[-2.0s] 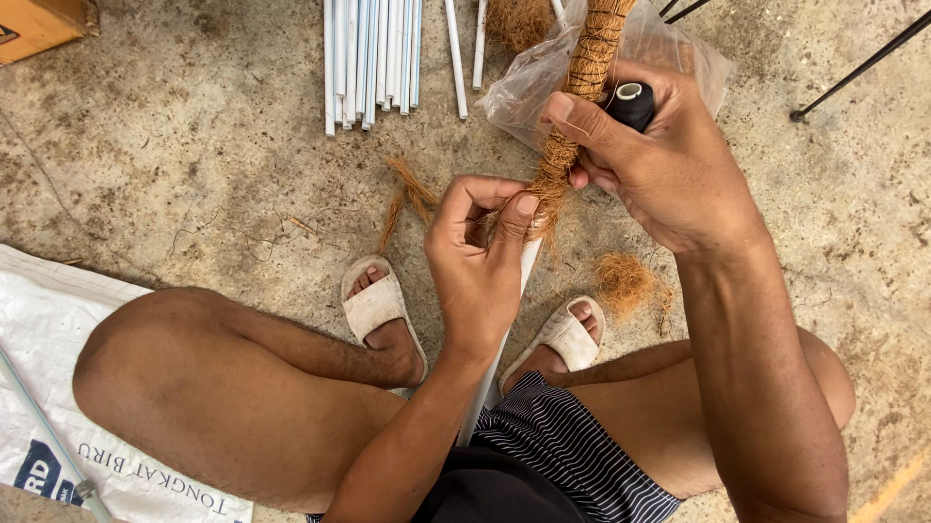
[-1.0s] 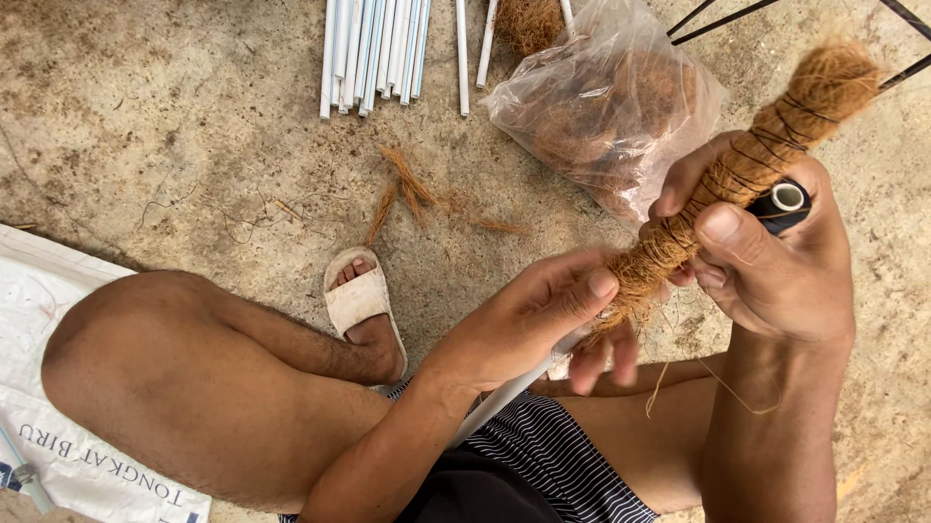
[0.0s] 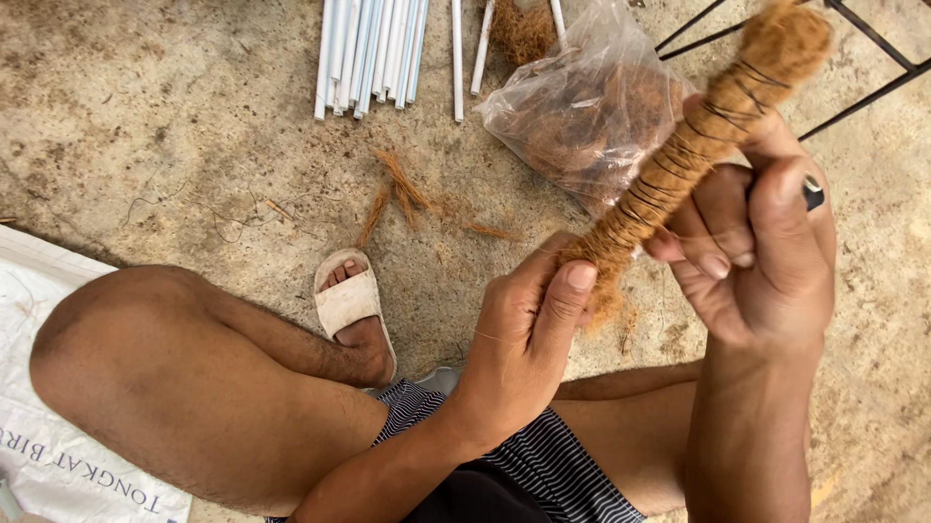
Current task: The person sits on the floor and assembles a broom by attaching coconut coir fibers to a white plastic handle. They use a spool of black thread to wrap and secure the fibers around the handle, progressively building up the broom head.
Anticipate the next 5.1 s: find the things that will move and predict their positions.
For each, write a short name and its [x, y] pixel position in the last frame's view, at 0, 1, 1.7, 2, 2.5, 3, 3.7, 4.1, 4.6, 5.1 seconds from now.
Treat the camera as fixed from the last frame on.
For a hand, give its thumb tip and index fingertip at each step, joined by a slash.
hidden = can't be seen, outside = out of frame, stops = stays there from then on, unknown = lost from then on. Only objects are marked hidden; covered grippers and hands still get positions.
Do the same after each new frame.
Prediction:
white plastic handle wrapped in coir: [599, 264] [551, 336] [670, 245] [663, 237] [624, 233] [591, 237] [600, 246] [603, 242] [604, 246] [629, 257]
spool of black thread: [804, 193] [674, 230] [864, 320] [818, 294] [743, 241] [676, 220] [679, 225] [683, 224] [692, 228] [717, 239]
left hand: [586, 271]/[604, 285] [636, 391]/[615, 342] [689, 254]/[675, 238] [685, 244]/[661, 215] [622, 224]/[647, 225] [553, 223]/[598, 243] [613, 273]/[616, 236] [599, 262]/[591, 247] [589, 232]/[585, 229] [600, 250]/[624, 275]
right hand: [790, 175]/[706, 130] [623, 263]/[623, 291] [827, 224]/[793, 238] [804, 235]/[783, 234] [700, 192]/[709, 163] [613, 217]/[607, 220] [617, 212]/[614, 224] [624, 212]/[627, 236] [632, 216]/[624, 229] [669, 222]/[666, 244]

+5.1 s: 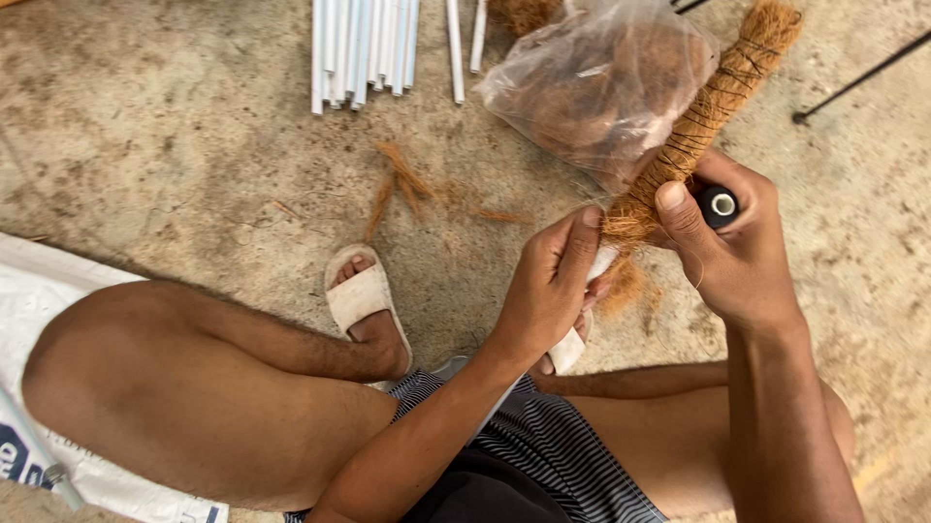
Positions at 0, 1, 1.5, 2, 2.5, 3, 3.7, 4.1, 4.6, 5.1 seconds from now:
white plastic handle wrapped in coir: [623, 230] [635, 250] [637, 251] [640, 243] [625, 250] [628, 243] [633, 247] [641, 240] [631, 240] [614, 247]
spool of black thread: [717, 206] [727, 226] [739, 226] [728, 228] [711, 237] [704, 235] [723, 235] [735, 223] [718, 224] [700, 236]
long tuft of coir fiber: [403, 169] [403, 169] [403, 169] [390, 137] [585, 211] [618, 233] [593, 245] [440, 170] [467, 189] [489, 205]
small tuft of coir fiber: [499, 216] [499, 216] [499, 216] [499, 216] [499, 216] [499, 216] [499, 216] [499, 216] [499, 216] [531, 120]
left hand: [592, 224]/[620, 249] [497, 192]/[498, 174] [408, 165]/[385, 170] [397, 136]/[389, 137] [559, 220]/[537, 172] [607, 262]/[567, 195] [595, 249]/[608, 249] [433, 146]/[441, 143] [486, 219]/[477, 199] [499, 153]/[506, 149]
right hand: [662, 191]/[663, 214] [648, 231]/[667, 225] [660, 226]/[677, 196] [651, 232]/[662, 203] [632, 240]/[651, 222] [626, 238]/[645, 220] [642, 232]/[654, 208] [661, 225]/[675, 204] [641, 232]/[654, 204] [627, 239]/[646, 227]

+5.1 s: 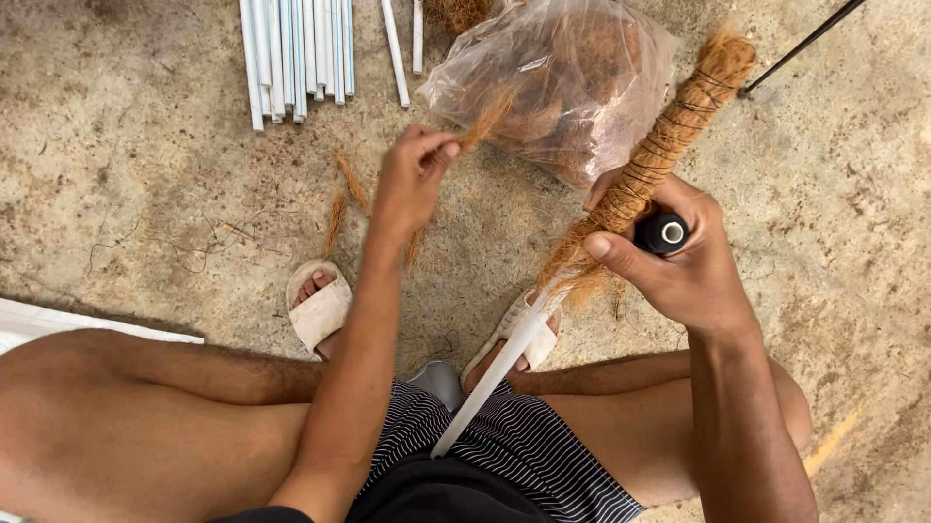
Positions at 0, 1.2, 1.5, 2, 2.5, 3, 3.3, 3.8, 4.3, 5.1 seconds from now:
white plastic handle wrapped in coir: [579, 250] [577, 235] [578, 236] [575, 235] [571, 236] [584, 229] [589, 225] [593, 230] [582, 233] [573, 229]
spool of black thread: [663, 232] [655, 214] [653, 214] [657, 211] [656, 212] [656, 211] [664, 209] [667, 219] [659, 220] [650, 214]
small tuft of coir fiber: [484, 122] [571, 243] [567, 248] [546, 250] [522, 252] [566, 239] [564, 238] [565, 241] [571, 245] [547, 245]
left hand: [459, 156]/[466, 150] [556, 272]/[549, 266] [549, 264]/[547, 253] [389, 253]/[420, 262] [521, 264]/[528, 214] [593, 260]/[565, 219] [585, 253]/[558, 229] [588, 246]/[560, 220] [543, 226]/[547, 223] [406, 222]/[422, 197]
right hand: [590, 241]/[610, 226] [585, 228]/[625, 232] [582, 230]/[621, 230] [582, 226]/[611, 221] [583, 226]/[616, 224] [584, 223]/[605, 215] [587, 224]/[603, 203] [600, 251]/[627, 224] [596, 243]/[636, 230] [591, 238]/[606, 209]

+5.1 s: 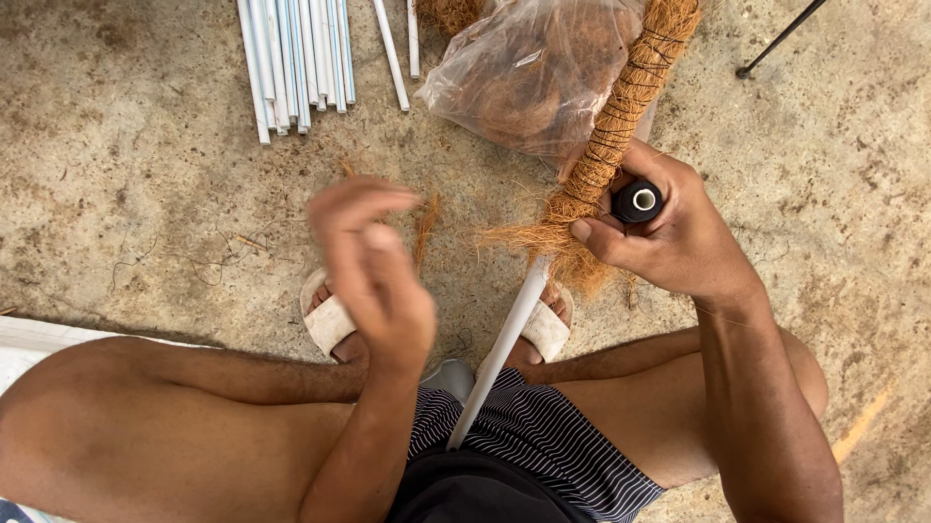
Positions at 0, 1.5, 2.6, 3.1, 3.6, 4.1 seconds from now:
white plastic handle wrapped in coir: [563, 221] [565, 228] [561, 209] [532, 194] [516, 196] [516, 192]
spool of black thread: [637, 202] [646, 206] [633, 191] [593, 175] [572, 162] [567, 168]
small tuft of coir fiber: [535, 237] [554, 241] [553, 217] hidden hidden hidden
left hand: [394, 220]/[409, 196] [543, 241]/[533, 227] [545, 221]/[544, 201] [507, 203]/[526, 202] [481, 172]/[539, 190] [498, 172]/[543, 181]
right hand: [581, 229]/[593, 199] [587, 234]/[591, 201] [579, 222]/[604, 210] [545, 207]/[559, 192] [528, 194]/[555, 184] [522, 199]/[546, 186]

